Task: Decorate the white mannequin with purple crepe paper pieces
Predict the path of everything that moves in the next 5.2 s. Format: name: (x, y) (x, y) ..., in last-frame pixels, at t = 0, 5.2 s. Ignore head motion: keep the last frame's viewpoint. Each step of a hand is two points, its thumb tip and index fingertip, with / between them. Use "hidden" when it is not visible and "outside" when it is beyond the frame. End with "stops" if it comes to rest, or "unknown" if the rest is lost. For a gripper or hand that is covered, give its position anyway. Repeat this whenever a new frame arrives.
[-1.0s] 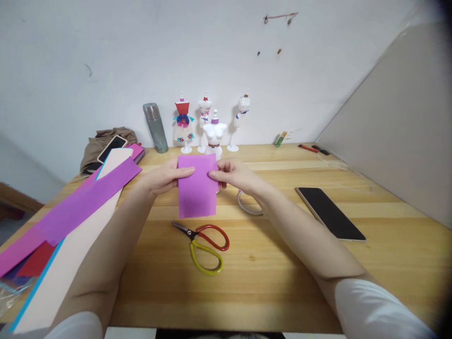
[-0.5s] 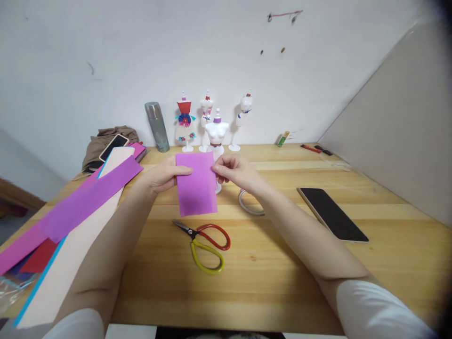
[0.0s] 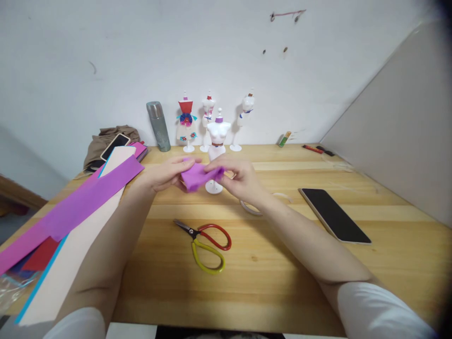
folded purple crepe paper piece: (200, 176) (181, 204)
right hand: (208, 173)/(203, 175) (250, 175)/(256, 180)

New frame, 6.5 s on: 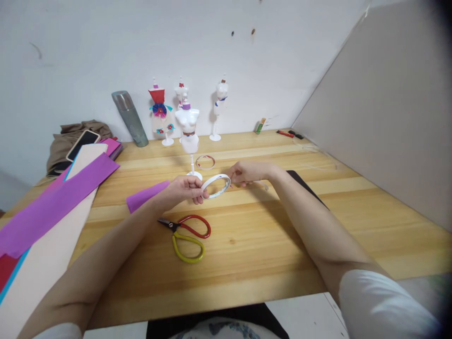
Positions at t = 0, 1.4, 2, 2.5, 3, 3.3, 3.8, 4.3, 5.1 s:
white double-sided tape roll: (216, 186) (210, 175) (205, 177) (202, 173) (196, 170) (198, 170) (201, 177) (208, 170) (207, 165)
left hand: (210, 193)/(205, 195) (200, 183)/(200, 174) (201, 182)/(201, 180) (193, 178)/(192, 181) (181, 175)/(180, 182) (185, 172)/(190, 178) (195, 181)/(193, 183) (190, 175)/(187, 178) (182, 169)/(179, 172)
right hand: (236, 183)/(231, 186) (227, 179)/(225, 181) (213, 183)/(211, 183) (218, 181)/(203, 168) (217, 171)/(205, 164) (212, 178)/(208, 182) (211, 183)/(211, 187) (227, 170)/(222, 177) (223, 161)/(222, 167)

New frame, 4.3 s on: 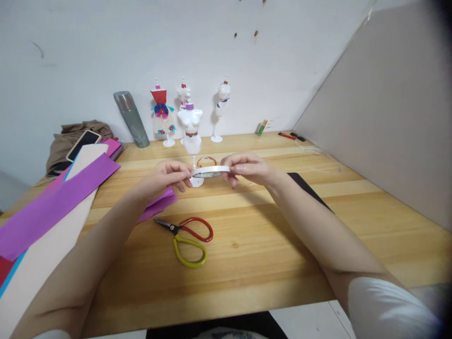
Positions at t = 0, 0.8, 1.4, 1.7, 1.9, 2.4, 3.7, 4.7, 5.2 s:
white double-sided tape roll: (210, 171) (210, 166) (210, 166) (210, 167) (209, 167) (210, 171) (203, 161) (202, 167) (202, 166)
left hand: (192, 176)/(189, 179) (184, 170)/(181, 173) (196, 170)/(195, 175) (196, 168)/(191, 173) (196, 168)/(191, 173) (193, 180)/(192, 183) (195, 175)/(195, 176) (196, 180)/(196, 185) (195, 176)/(195, 179)
right hand: (231, 171)/(226, 178) (227, 162)/(225, 168) (228, 154)/(229, 168) (224, 159)/(225, 171) (224, 160)/(225, 172) (222, 164)/(224, 175) (214, 164)/(213, 167) (215, 173)/(218, 172) (213, 164)/(212, 171)

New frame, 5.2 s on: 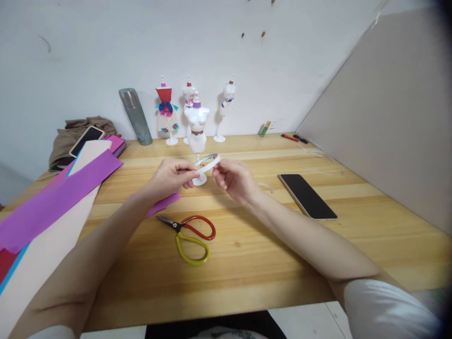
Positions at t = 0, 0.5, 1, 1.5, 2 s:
white double-sided tape roll: (207, 164) (205, 167) (204, 173) (216, 199) (215, 198)
left hand: (200, 174)/(200, 177) (200, 176)/(198, 182) (200, 178)/(198, 185) (208, 203)/(204, 211) (207, 205)/(205, 210)
right hand: (219, 162)/(217, 169) (214, 165)/(220, 176) (216, 162)/(223, 168) (234, 164)/(240, 167) (236, 180)/(232, 185)

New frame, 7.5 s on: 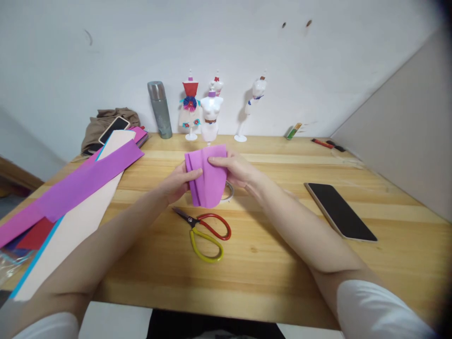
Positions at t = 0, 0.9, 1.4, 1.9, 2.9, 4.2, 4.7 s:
folded purple crepe paper piece: (207, 176) (213, 164) (214, 166) (209, 170) (201, 174) (204, 167) (206, 169)
left hand: (205, 170)/(207, 159) (182, 170)/(183, 158) (193, 161)/(196, 153) (187, 164)/(190, 152) (188, 166)/(186, 161) (185, 155)/(184, 149) (186, 161)/(187, 154)
right hand: (204, 160)/(206, 157) (227, 149)/(232, 143) (228, 149)/(232, 145) (227, 158)/(234, 154) (225, 159)/(236, 161) (225, 148)/(232, 151) (229, 153)/(233, 152)

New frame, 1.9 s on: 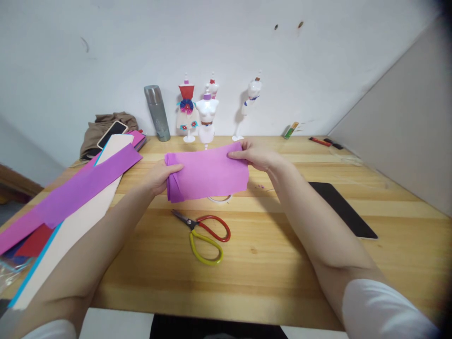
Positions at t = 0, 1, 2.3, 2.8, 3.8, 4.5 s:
folded purple crepe paper piece: (207, 172) (198, 176) (201, 169) (204, 171) (180, 185) (176, 185)
left hand: (185, 166)/(187, 155) (185, 169)/(184, 163) (181, 158)/(181, 152) (183, 164)/(184, 157) (164, 169)/(161, 168) (163, 165)/(169, 160)
right hand: (224, 159)/(231, 155) (222, 160)/(233, 162) (222, 150)/(229, 153) (225, 155)/(230, 154) (227, 185)/(223, 182) (224, 176)/(221, 176)

